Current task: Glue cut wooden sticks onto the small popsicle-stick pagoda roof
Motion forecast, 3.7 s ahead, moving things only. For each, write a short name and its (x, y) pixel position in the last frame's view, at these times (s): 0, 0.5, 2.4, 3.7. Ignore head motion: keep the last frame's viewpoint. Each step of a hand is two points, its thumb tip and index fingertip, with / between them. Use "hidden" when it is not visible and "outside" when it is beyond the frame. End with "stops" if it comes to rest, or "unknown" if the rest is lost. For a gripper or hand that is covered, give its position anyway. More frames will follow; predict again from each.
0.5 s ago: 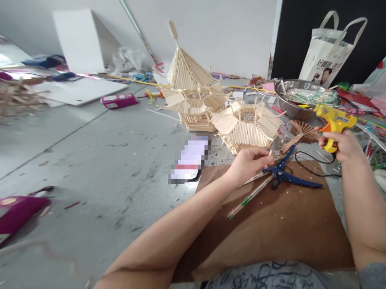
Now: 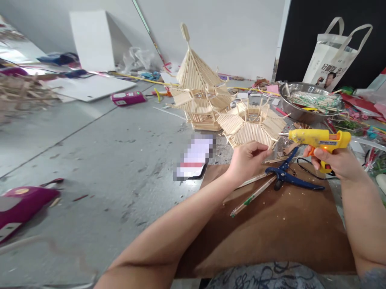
yellow hot glue gun: (321, 142) (311, 148) (310, 150) (306, 154)
short cut wooden stick: (273, 146) (269, 145) (262, 145) (261, 144)
left hand: (270, 152)/(268, 154) (269, 151)/(268, 154) (264, 137)/(259, 143) (259, 135)/(255, 141)
right hand: (313, 150)/(309, 153) (302, 157)/(305, 159) (301, 162)/(299, 159) (295, 165)/(295, 161)

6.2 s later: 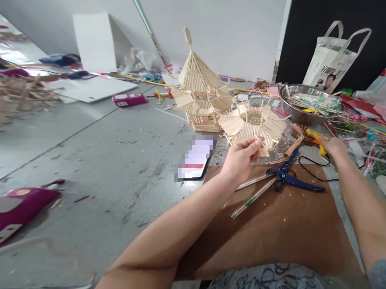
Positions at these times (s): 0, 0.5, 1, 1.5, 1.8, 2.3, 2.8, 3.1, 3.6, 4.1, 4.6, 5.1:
short cut wooden stick: (263, 144) (262, 137) (258, 134) (255, 113) (249, 110) (251, 111) (251, 111) (251, 112) (253, 113) stops
left hand: (266, 141)/(263, 145) (264, 141)/(263, 142) (260, 137)/(259, 138) (246, 129)/(247, 127) (242, 122)/(241, 110) (247, 119)/(247, 109) (248, 119)/(249, 109) (251, 117)/(253, 111) (252, 114)/(253, 114) (249, 112)/(251, 114) (250, 112)/(250, 114) (253, 113)/(250, 115)

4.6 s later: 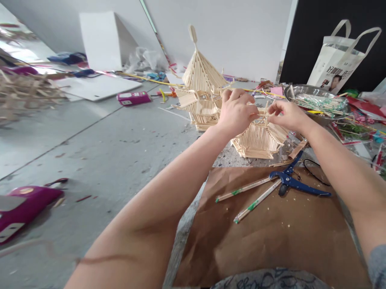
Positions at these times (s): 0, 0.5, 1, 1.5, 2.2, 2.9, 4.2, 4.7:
left hand: (255, 113)/(255, 115) (258, 114)/(255, 116) (257, 115)/(255, 115) (258, 114)/(254, 114) (258, 115)/(255, 115) (258, 114)/(259, 122) (251, 119)/(254, 112) (253, 119)/(254, 114)
right hand: (267, 119)/(267, 114) (263, 117)/(265, 119) (263, 118)/(265, 120) (262, 118)/(266, 119) (263, 118)/(266, 120) (265, 119)/(264, 118) (261, 118)/(258, 113) (257, 117)/(256, 111)

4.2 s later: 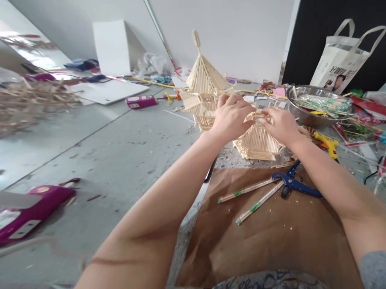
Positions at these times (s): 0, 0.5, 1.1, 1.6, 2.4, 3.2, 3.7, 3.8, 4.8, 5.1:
small open-topped stick pagoda: (259, 136) (259, 136) (259, 136) (259, 136) (259, 136) (260, 132) (260, 131) (260, 131) (270, 139) (269, 138)
tall stick pagoda with pointed roof: (205, 89) (205, 89) (205, 89) (205, 89) (205, 89) (205, 89) (205, 89) (205, 89) (205, 89) (213, 91)
short cut wooden stick: (259, 116) (258, 115) (267, 116) (268, 116) (261, 116) (261, 116) (261, 116) (261, 116) hidden hidden
left hand: (253, 120)/(257, 113) (255, 120)/(256, 115) (261, 114)/(263, 120) (261, 113)/(262, 121) (253, 123)/(254, 127) (262, 160)/(260, 165) (259, 162)/(257, 164) (259, 161)/(257, 164) (232, 149)/(233, 152) (231, 138)/(234, 133)
right hand: (263, 120)/(260, 115) (259, 119)/(258, 112) (269, 120)/(265, 119) (269, 120)/(264, 118) (292, 129)/(291, 131) (296, 134)/(296, 125) (292, 126)/(291, 123) (291, 125)/(291, 123) (302, 135)/(302, 135) (302, 135)/(302, 135)

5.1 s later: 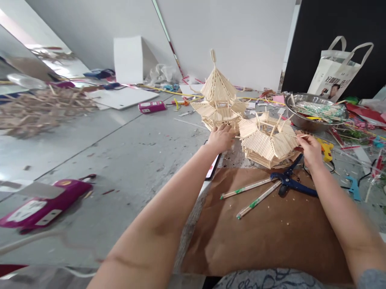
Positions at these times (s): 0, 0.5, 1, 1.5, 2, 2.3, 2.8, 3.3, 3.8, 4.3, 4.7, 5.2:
small open-topped stick pagoda: (268, 140) (268, 140) (268, 140) (268, 140) (267, 139) (264, 136) (261, 136) (257, 135) stops
tall stick pagoda with pointed roof: (219, 99) (215, 97) stops
left hand: (233, 141)/(235, 136) (231, 134)/(225, 131) (214, 133)/(214, 135) (257, 164)/(249, 159) (254, 161)/(247, 157) (245, 154)/(243, 151) (236, 150)/(236, 151) (230, 148)/(229, 149) (229, 146)/(227, 152) (259, 164)/(253, 166) (265, 167)/(265, 167) (276, 173)/(276, 177)
right hand: (297, 138)/(298, 138) (297, 137)/(297, 138) (295, 139)/(296, 134) (292, 142)/(292, 138) (289, 145)/(290, 140) (286, 146)/(286, 142) (279, 152)/(280, 146) (278, 160)/(272, 151) (283, 165)/(282, 167) (280, 167)/(280, 168) (278, 165)/(277, 166) (280, 153)/(281, 155)

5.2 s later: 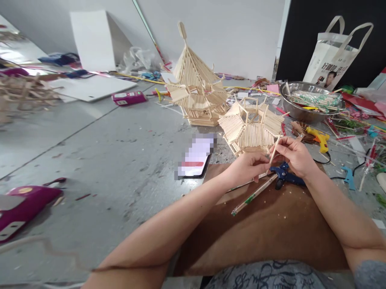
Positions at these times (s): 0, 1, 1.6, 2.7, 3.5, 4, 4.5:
short cut wooden stick: (273, 154) (258, 112) (256, 113) (261, 114) (262, 114) (262, 114) (258, 113)
left hand: (271, 167)/(271, 172) (248, 119)/(251, 113) (249, 114)/(249, 115) (257, 116)/(257, 116) (260, 112)/(259, 119) (259, 114)/(258, 119) (254, 117)/(256, 113)
right hand: (275, 146)/(276, 148) (266, 113)/(263, 114) stops

